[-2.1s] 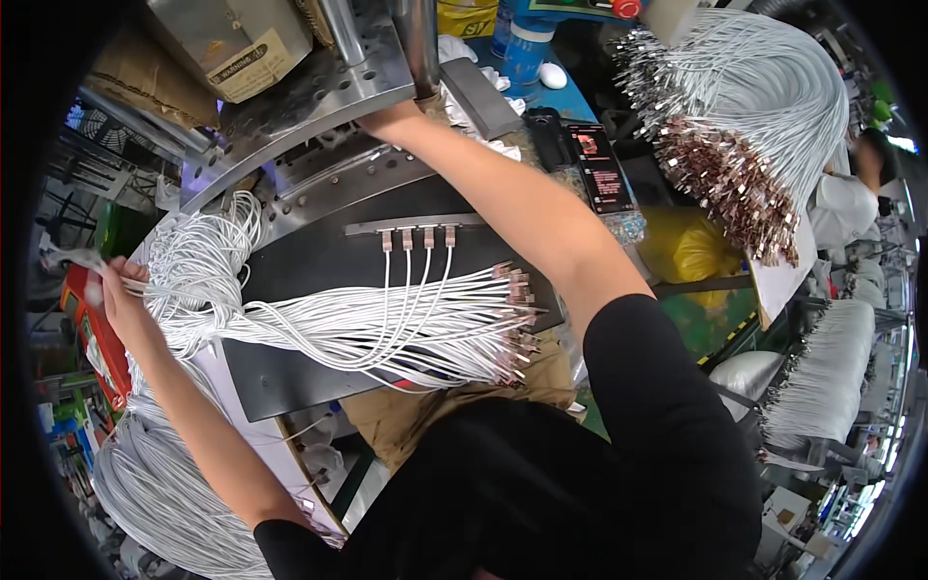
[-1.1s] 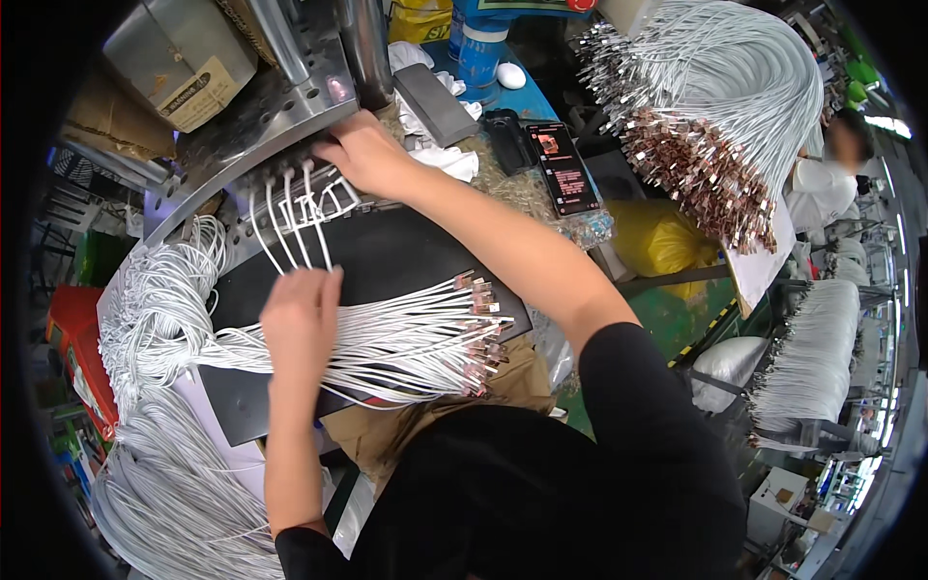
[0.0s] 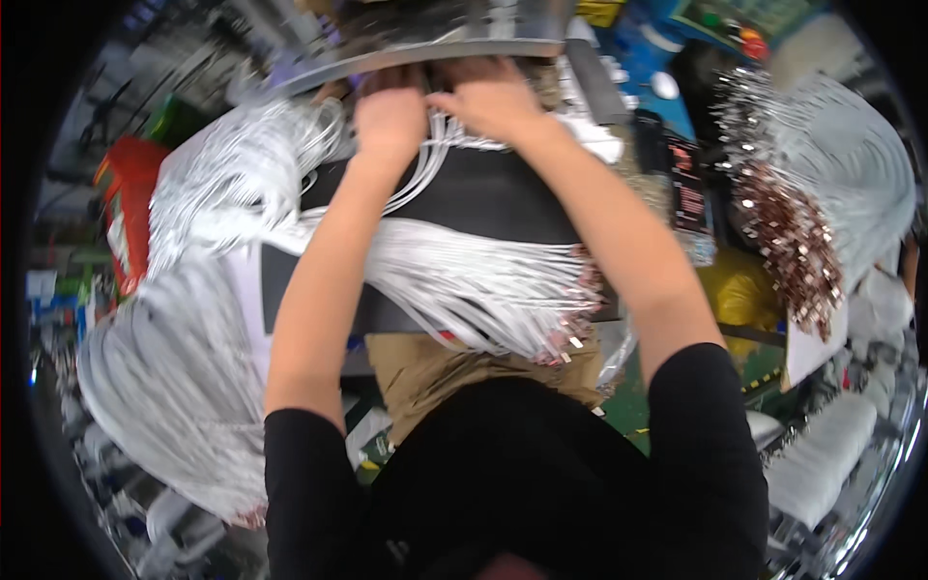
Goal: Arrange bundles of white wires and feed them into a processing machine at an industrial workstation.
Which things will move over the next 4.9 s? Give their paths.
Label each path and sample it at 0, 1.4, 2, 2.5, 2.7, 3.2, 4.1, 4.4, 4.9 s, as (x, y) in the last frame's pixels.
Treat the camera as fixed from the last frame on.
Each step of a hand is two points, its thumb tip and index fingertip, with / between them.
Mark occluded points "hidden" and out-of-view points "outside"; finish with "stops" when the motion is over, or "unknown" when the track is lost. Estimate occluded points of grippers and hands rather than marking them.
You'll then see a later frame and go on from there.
white plastic molding runner: (471, 138) (471, 138) (471, 138) (471, 138) (471, 138) (481, 148) (498, 166) (650, 310) hidden
set of four white cables: (428, 152) (443, 130) stops
bundle of white cables with copper plugs: (471, 283) (471, 283) (471, 283) (471, 283) (471, 283) (482, 274) (487, 268) (482, 266) (499, 280)
left hand: (415, 99)/(411, 67) (410, 346)/(427, 357) (347, 340)/(355, 336) (341, 337)/(351, 337) (377, 337)/(385, 342) (494, 264)/(488, 217) (457, 241)/(459, 207) (381, 222)/(385, 209) (460, 234)/(450, 232)
right hand: (431, 101)/(442, 58) (689, 224)/(692, 205) (564, 345)/(581, 312) (550, 338)/(559, 306) (562, 322)/(565, 307) (469, 196)/(458, 175) (510, 196)/(520, 185) (642, 338)/(644, 340) (492, 265)/(500, 213)

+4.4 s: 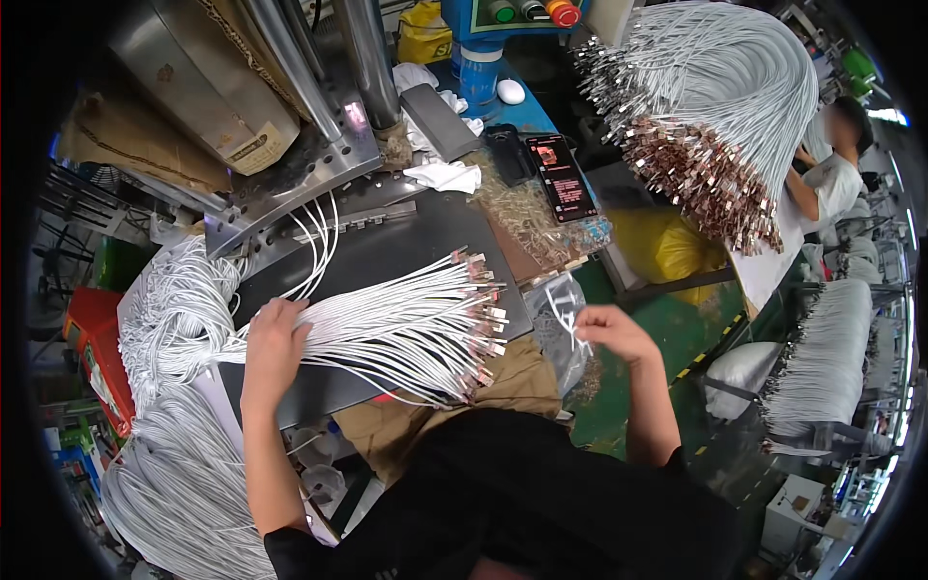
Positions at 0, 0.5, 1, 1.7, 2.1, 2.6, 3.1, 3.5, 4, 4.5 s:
set of four white cables: hidden (369, 310) (356, 268) (370, 274) (390, 318) (347, 290) (350, 290) (352, 286) (354, 284) (364, 286)
left hand: (301, 322)/(301, 309) (362, 311)/(355, 312) (269, 301)/(270, 299) (322, 300)/(325, 319) (397, 322)/(411, 333) (339, 249)/(353, 239) (340, 256)/(354, 245) (344, 261)/(358, 244) (348, 262)/(360, 245) (360, 258)/(368, 249)
right hand: (573, 335)/(578, 336) (389, 331)/(375, 287) (417, 258)/(407, 247) (421, 250)/(415, 234) (384, 241)/(381, 229) (400, 307)/(400, 289) (528, 222)/(524, 211) (591, 184)/(596, 170) (547, 190)/(583, 157) (419, 222)/(402, 190)

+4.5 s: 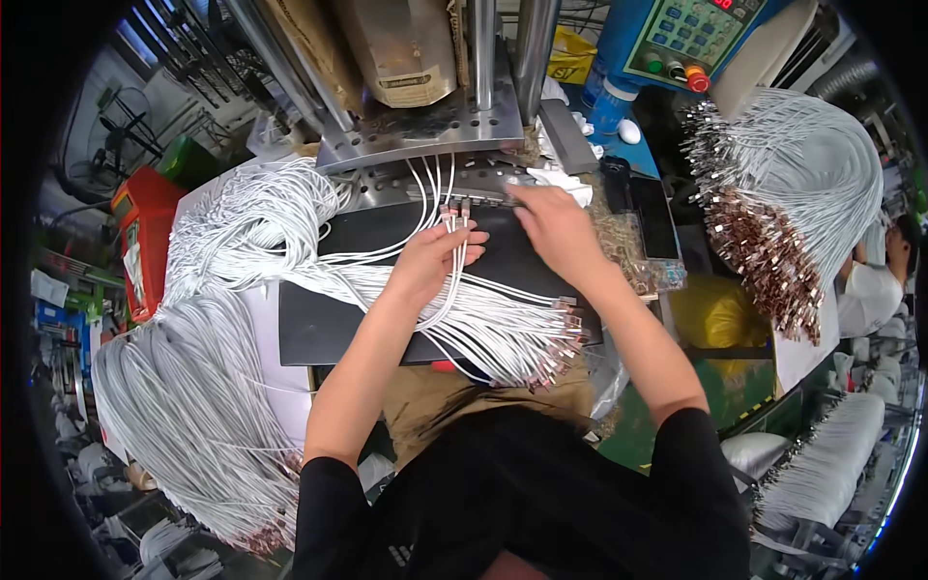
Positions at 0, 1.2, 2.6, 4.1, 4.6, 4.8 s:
metal connector jig bar: (478, 196) (486, 201) (495, 217) (488, 222) (473, 235) (473, 235)
set of four white cables: (458, 257) (474, 266) (474, 268) (475, 274) (483, 284) (483, 284)
left hand: (465, 230)/(472, 225) (495, 246)/(498, 255) (469, 250)/(470, 259) (465, 259)/(469, 271) (420, 199)/(420, 203) (417, 158)/(428, 170)
right hand: (528, 216)/(523, 183) (514, 215)/(500, 217) (502, 240)/(508, 227) (505, 250)/(505, 234) (505, 195)/(509, 182) (460, 116)/(465, 104)

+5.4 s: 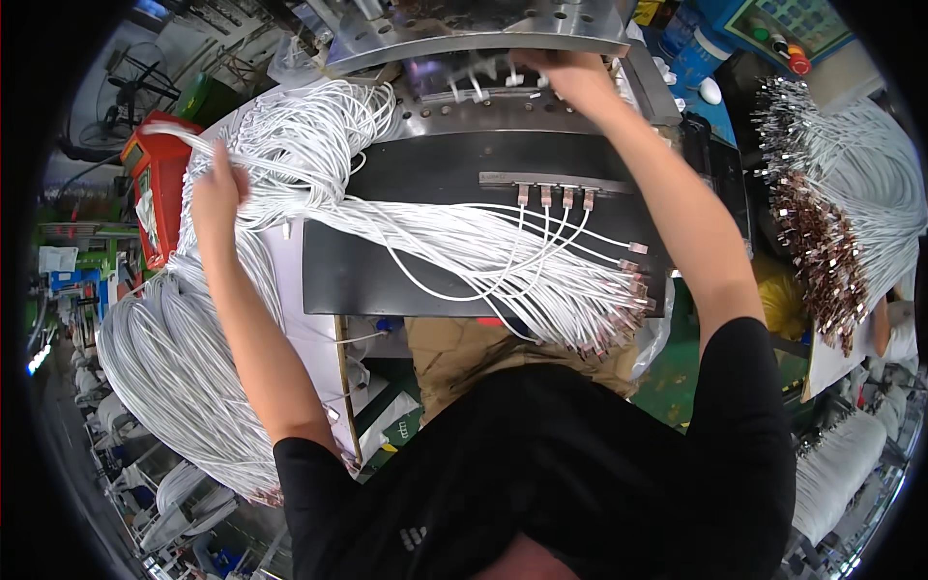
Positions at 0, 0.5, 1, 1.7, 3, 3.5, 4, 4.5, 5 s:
metal connector jig bar: (490, 67) (541, 129) stops
white plastic molding runner: (484, 78) (544, 146) (544, 146) (544, 146) (544, 146) (544, 146) (544, 146) (537, 150) hidden
set of four white cables: (551, 235) (547, 223) (500, 67) (490, 113) stops
bundle of white cables with copper plugs: (508, 264) (508, 264) (508, 264) (508, 264) (508, 264) (508, 264) (508, 264) (526, 254) (513, 243)
left hand: (227, 134)/(249, 154) (562, 253)/(558, 237) (535, 105)/(509, 110) (473, 73)/(476, 51) (406, 329)/(423, 339) (383, 323)/(391, 326) (417, 320)/(428, 326) (567, 265)/(564, 205) (410, 183)/(405, 172)
right hand: (521, 54)/(528, 44) (598, 190)/(592, 172) (532, 18)/(537, 14) (488, 78)/(502, 44) (619, 349)/(624, 344) (595, 339)/(603, 317) (608, 333)/(605, 318) (568, 175)/(561, 157) (667, 336)/(672, 333)

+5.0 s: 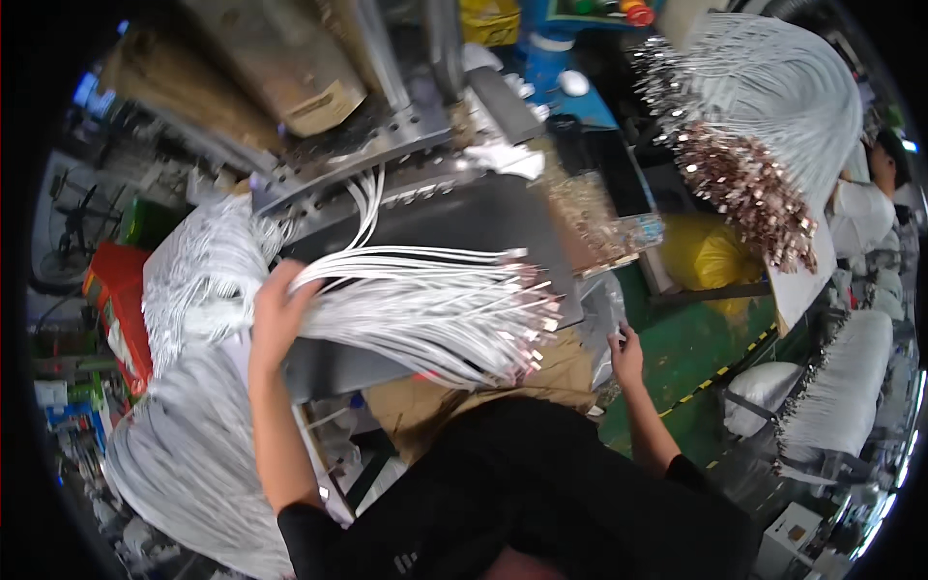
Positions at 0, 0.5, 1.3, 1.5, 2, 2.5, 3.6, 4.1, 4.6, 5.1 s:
metal connector jig bar: (420, 191) hidden hidden hidden hidden hidden hidden (431, 218) (413, 214) (423, 219)
set of four white cables: hidden (359, 247) (380, 261) (378, 256) (356, 262) (388, 316) (373, 283) (409, 284) (419, 281) (420, 274)
bundle of white cables with copper plugs: (416, 309) (436, 338) stops
left hand: (314, 286)/(308, 277) (331, 275)/(328, 260) (355, 263)/(349, 276) (334, 262)/(330, 276) (331, 242)/(322, 262) (388, 298)/(399, 302) (372, 246)/(379, 233) (425, 254)/(430, 264) (436, 248)/(439, 255) (430, 243)/(438, 251)
right hand: (612, 331)/(618, 326) (414, 249)/(395, 215) (401, 261)/(402, 255) (409, 247)/(406, 232) (386, 259)/(388, 252) (389, 266)/(395, 255) (421, 238)/(418, 222) (444, 211)/(435, 221) (438, 221)/(433, 218) (445, 232)/(439, 223)

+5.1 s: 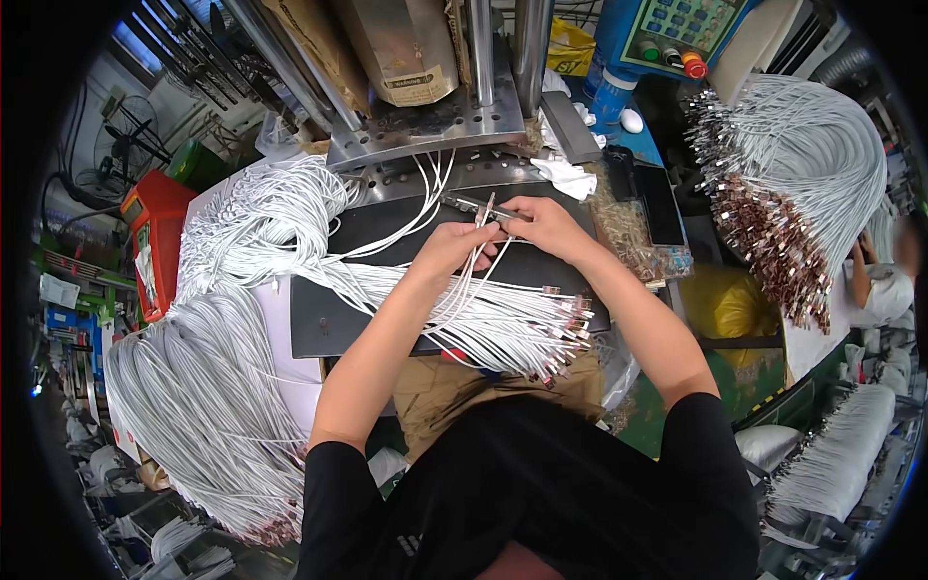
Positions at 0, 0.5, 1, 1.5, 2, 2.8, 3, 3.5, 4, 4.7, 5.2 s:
set of four white cables: (435, 180) (435, 180) (435, 180) (435, 180) (430, 156) hidden hidden hidden hidden hidden hidden
set of four white cables: (478, 255) (483, 254) (484, 255) (487, 261) (492, 261) (492, 261) (497, 259) (452, 144) (454, 170) (444, 165) (446, 159)
left hand: (494, 230)/(499, 239) (483, 231)/(490, 242) (482, 234)/(488, 248) (483, 229)/(479, 255) (430, 143)/(439, 160) (467, 300)/(468, 283) (499, 294)/(501, 276) (485, 182)/(468, 188) (442, 140)/(437, 144) (419, 155)/(408, 126) (372, 366)/(388, 372)
right hand: (508, 225)/(503, 216) (507, 229)/(512, 217) (507, 227)/(510, 217) (514, 237)/(514, 226) (468, 111)/(472, 97) (499, 178)/(498, 157) (542, 222)/(539, 210) (479, 95)/(477, 90) (474, 103)/(471, 95) (458, 140)/(459, 121) (579, 366)/(578, 353)

